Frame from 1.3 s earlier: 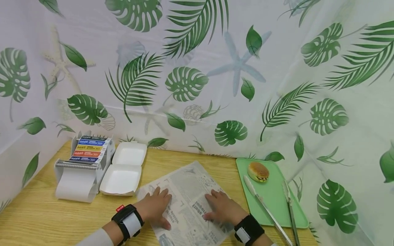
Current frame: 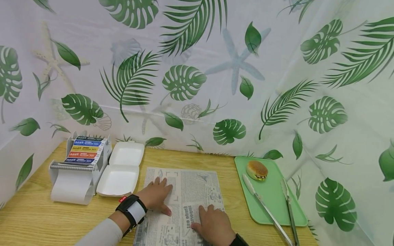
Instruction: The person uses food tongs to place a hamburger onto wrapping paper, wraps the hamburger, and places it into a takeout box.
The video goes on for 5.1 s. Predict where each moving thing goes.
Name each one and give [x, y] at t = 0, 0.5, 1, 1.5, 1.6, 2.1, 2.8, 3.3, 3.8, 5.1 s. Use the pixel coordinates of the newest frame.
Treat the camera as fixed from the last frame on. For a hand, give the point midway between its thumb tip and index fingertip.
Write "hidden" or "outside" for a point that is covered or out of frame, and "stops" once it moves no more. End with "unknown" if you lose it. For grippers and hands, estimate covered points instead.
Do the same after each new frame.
hamburger: [257, 170] [257, 170] [257, 170] [255, 171] [254, 171] [250, 174] stops
metal food tongs with white tips: [277, 214] [277, 214] [277, 214] [277, 214] [276, 215] [271, 219] [272, 217] [275, 216] [276, 217] [269, 199]
green plastic tray: [269, 191] [269, 191] [269, 191] [267, 191] [266, 191] [262, 194] stops
left hand: [181, 194] [180, 194] [172, 207] stops
right hand: [203, 212] [210, 202] [248, 200] [250, 199] [249, 199] [242, 203] [244, 204] [249, 210] [287, 221] [278, 204]

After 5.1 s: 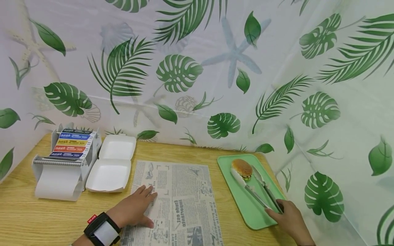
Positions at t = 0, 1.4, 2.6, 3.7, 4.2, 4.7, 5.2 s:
hamburger: [241, 170] [184, 192] [176, 192] stops
metal food tongs with white tips: [261, 193] [216, 211] [208, 213] [270, 203] stops
right hand: [270, 197] [233, 213] [224, 212] [278, 203] [275, 204] unknown

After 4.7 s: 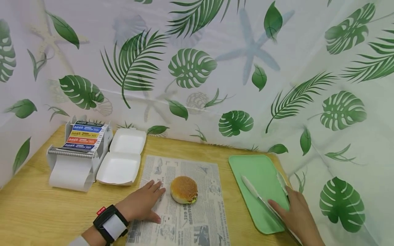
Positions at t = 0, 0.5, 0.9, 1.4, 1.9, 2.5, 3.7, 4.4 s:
newsprint-pattern wrapping paper: [180, 200] [180, 200] [181, 201] [185, 197] [184, 195] stops
left hand: [173, 199] [173, 199] [171, 209] [173, 195] [175, 183] [175, 182] unknown

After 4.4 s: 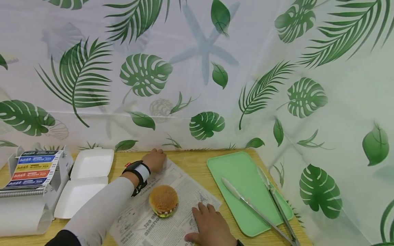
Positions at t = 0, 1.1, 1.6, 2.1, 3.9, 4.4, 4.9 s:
left hand: [172, 158] [171, 160] [170, 189] [171, 204] [175, 198] stops

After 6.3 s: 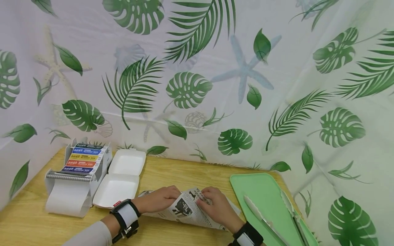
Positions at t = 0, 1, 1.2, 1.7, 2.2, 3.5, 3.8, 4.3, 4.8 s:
left hand: [192, 194] [195, 194] [196, 195] [197, 198] [198, 198] [191, 202] stops
right hand: [203, 195] [202, 187] [201, 185] [200, 187] [203, 187] [203, 204] [203, 205] [208, 201] [226, 196]

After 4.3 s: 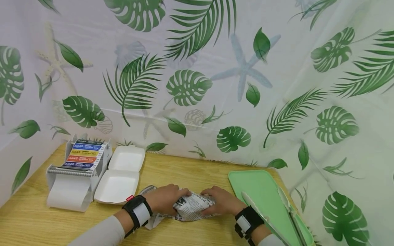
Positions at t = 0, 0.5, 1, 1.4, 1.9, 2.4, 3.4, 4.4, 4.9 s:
newsprint-pattern wrapping paper: [188, 207] [189, 207] [188, 206] [187, 206] [185, 207] [186, 206] [184, 206] [179, 207] [172, 207]
left hand: [191, 200] [192, 199] [192, 199] [192, 200] [190, 200] [192, 200] [189, 200] [186, 196] [172, 193]
right hand: [207, 198] [225, 192] [217, 177] [201, 177] [192, 181] [205, 181] [200, 190] [189, 197] [188, 197]

